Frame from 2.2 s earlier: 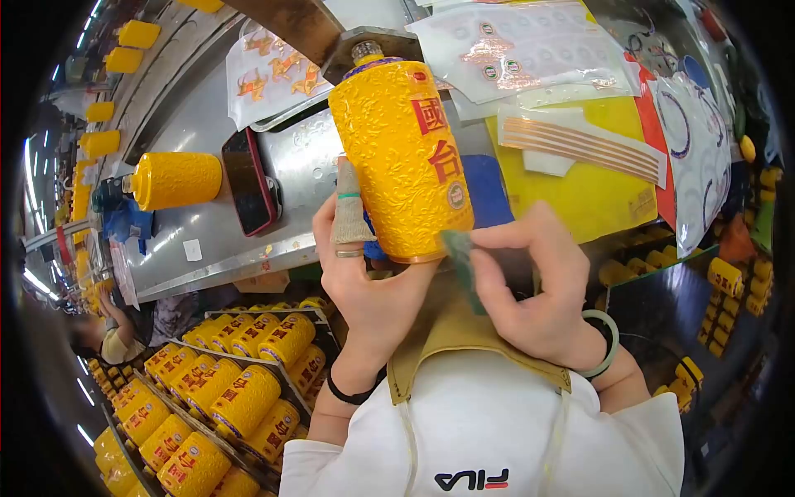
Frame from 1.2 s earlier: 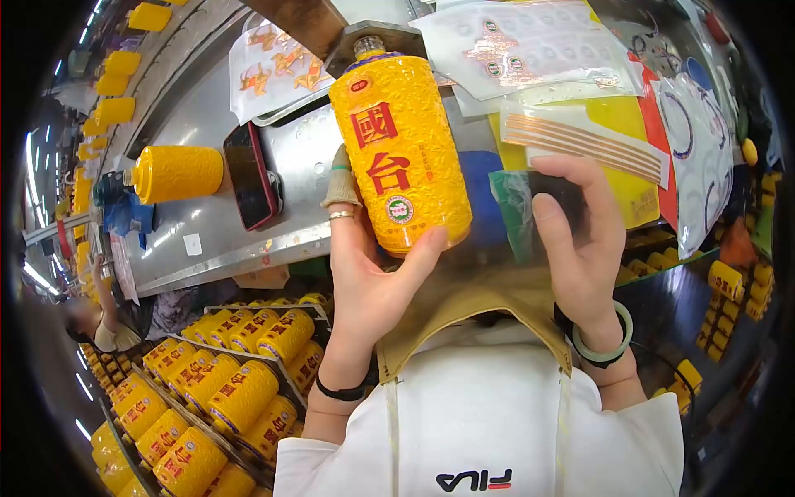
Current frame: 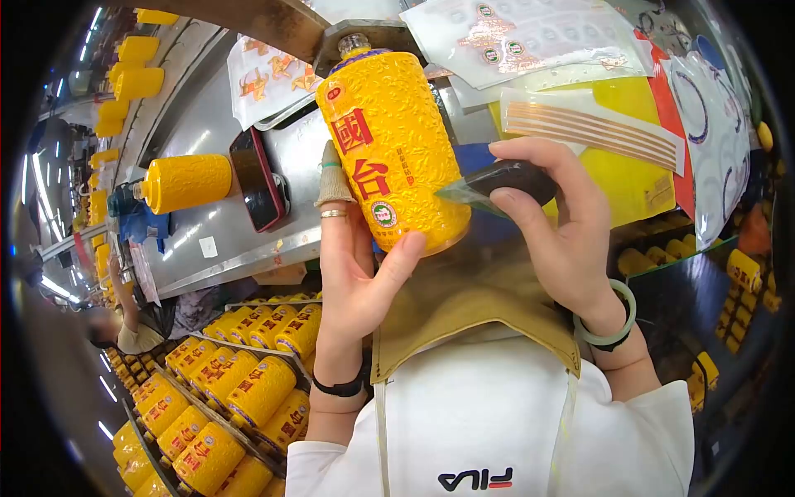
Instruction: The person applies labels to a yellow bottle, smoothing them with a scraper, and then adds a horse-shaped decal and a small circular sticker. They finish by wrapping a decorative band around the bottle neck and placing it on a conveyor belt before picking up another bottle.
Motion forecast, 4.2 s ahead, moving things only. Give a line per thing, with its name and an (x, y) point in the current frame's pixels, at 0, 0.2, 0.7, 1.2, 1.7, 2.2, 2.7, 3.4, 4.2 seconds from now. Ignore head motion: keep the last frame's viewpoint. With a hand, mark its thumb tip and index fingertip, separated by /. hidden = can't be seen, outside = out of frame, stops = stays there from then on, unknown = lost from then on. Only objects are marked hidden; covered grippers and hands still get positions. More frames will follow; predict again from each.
yellow embossed bottle: (393, 149) (393, 150) (393, 149) (393, 148) (391, 152) (393, 150) (369, 154) (382, 152) (371, 152)
green and black scraper: (499, 186) (498, 186) (499, 185) (501, 185) (453, 166) (384, 144) outside (475, 19) hidden
left hand: (422, 232)/(366, 159) (424, 235)/(362, 150) (427, 230)/(368, 153) (428, 231)/(366, 156) (419, 230)/(361, 180) (435, 223)/(336, 156) (444, 238)/(377, 175) (448, 226)/(331, 153) (439, 222)/(322, 147)

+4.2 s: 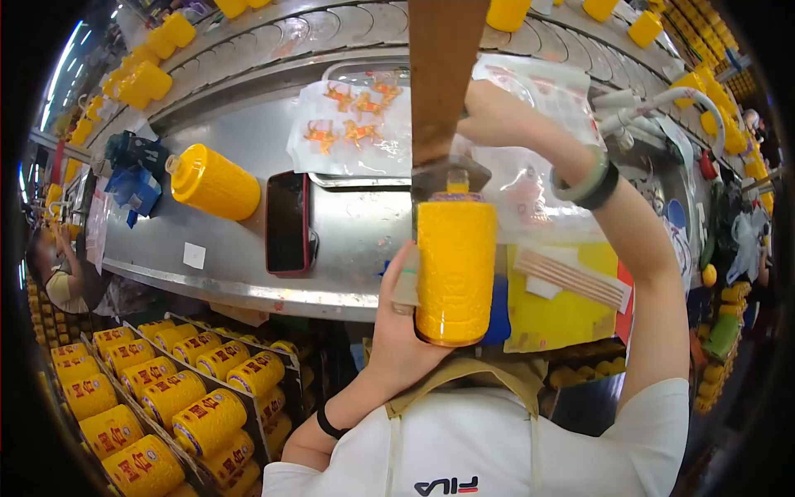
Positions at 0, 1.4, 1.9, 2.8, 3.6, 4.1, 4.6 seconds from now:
left hand: (477, 324)/(428, 250) (437, 259)/(425, 214) (434, 259)/(423, 215) (453, 276)/(425, 217) (459, 291)/(425, 221) (458, 289)/(424, 221) (445, 280)/(423, 220)
right hand: (441, 124)/(446, 116) (481, 255)/(493, 251) (482, 251)/(494, 250) (481, 253)/(492, 252) (483, 253)/(495, 247) (480, 254)/(494, 249) (488, 251)/(496, 250)

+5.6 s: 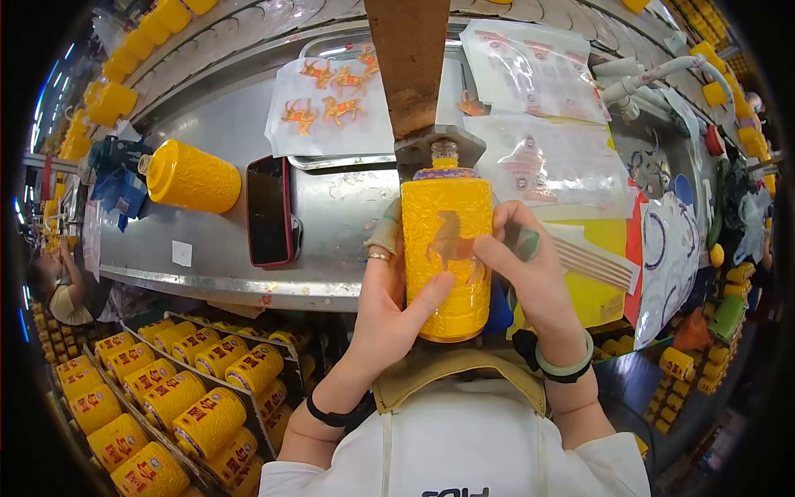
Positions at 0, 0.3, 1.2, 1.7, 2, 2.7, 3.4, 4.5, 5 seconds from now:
green and black scraper: (524, 244) (524, 244) (456, 232) (528, 235) (490, 270) (522, 259) (507, 220) (438, 276) (449, 280)
horse-shaped decal: (456, 247) (456, 247) (455, 259) (449, 248) (435, 248) (434, 247) (451, 248) (449, 240) (447, 243)
right hand: (473, 243)/(494, 234) (474, 244)/(495, 234) (480, 215)/(463, 177) (530, 221)/(530, 202) (508, 243)/(506, 222) (531, 236)/(527, 216) (458, 240)/(488, 189) (459, 315)/(435, 291) (448, 324)/(431, 310)

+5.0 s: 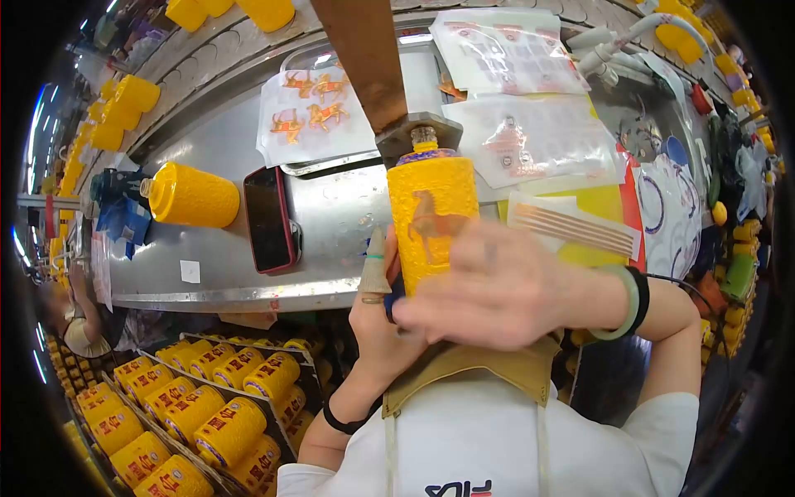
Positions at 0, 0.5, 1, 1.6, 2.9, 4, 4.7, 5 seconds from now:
green and black scraper: (435, 255) (445, 257) (537, 215) (489, 172) (462, 286) hidden (630, 168) (510, 296)
left hand: (456, 298)/(389, 228) (459, 312)/(389, 227) (496, 328)/(451, 217) (458, 290)/(399, 217) (450, 301)/(390, 225) (456, 299)/(392, 229) (452, 298)/(397, 225) (456, 308)/(394, 229)
right hand: (440, 299)/(418, 284) (465, 295)/(449, 289) (544, 211)/(568, 176) (502, 189)/(486, 160) (475, 306)/(463, 305) (630, 130)/(631, 120) (605, 160)/(612, 153) (471, 301)/(479, 287)

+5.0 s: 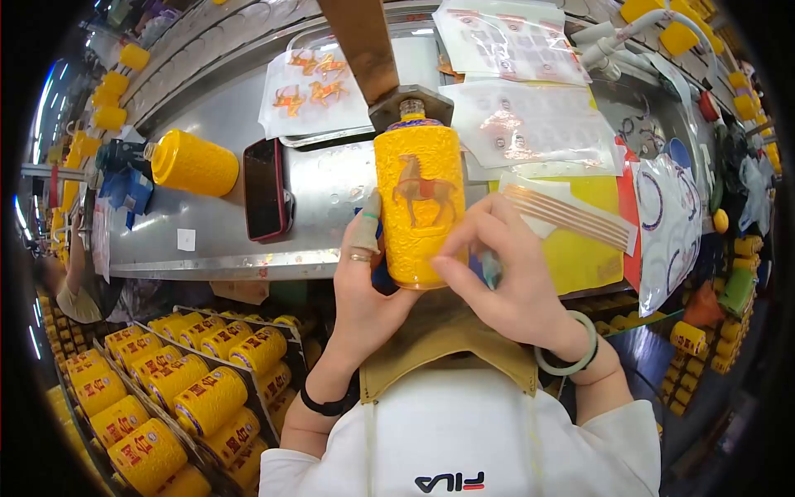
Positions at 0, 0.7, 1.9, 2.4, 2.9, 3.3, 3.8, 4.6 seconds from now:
green and black scraper: (489, 265) (493, 244) (496, 240) (495, 239) (497, 220) (499, 204) (424, 201) (466, 260)
right hand: (449, 267)/(458, 253) (444, 242)/(462, 227) stops

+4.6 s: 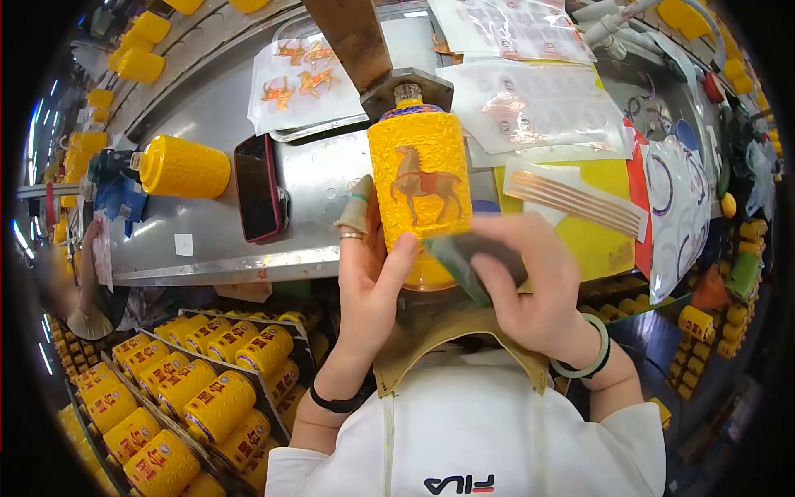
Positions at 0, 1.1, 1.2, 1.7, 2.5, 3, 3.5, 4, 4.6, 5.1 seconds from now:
green and black scraper: (475, 262) (467, 271) (454, 274) (491, 271) (475, 171) (423, 97) (452, 282) (417, 224) (517, 184) (585, 157)
horse-shaped decal: (425, 185) (426, 184) (426, 183) (422, 187) (406, 189) (437, 184) (426, 185) (419, 180) (415, 186) (436, 185)
small Chinese-character decal: hidden hidden hidden (431, 248) (427, 248) (449, 244) (435, 247) (428, 247) (421, 248) (445, 247)
left hand: (412, 236)/(374, 176) (433, 273)/(371, 187) (427, 273)/(370, 190) (418, 276)/(370, 196) (440, 275)/(372, 185) (441, 273)/(362, 186) (437, 269)/(382, 193) (437, 269)/(370, 188) (426, 275)/(361, 184) (421, 258)/(361, 167)
right hand: (478, 263)/(465, 243) (470, 258)/(474, 237) (458, 260)/(460, 240) (500, 253)/(504, 237) (488, 167)/(488, 130) (457, 75)/(424, 36) (474, 312)/(454, 320) (442, 267)/(420, 265) (472, 268)/(467, 252) (598, 150)/(592, 119)

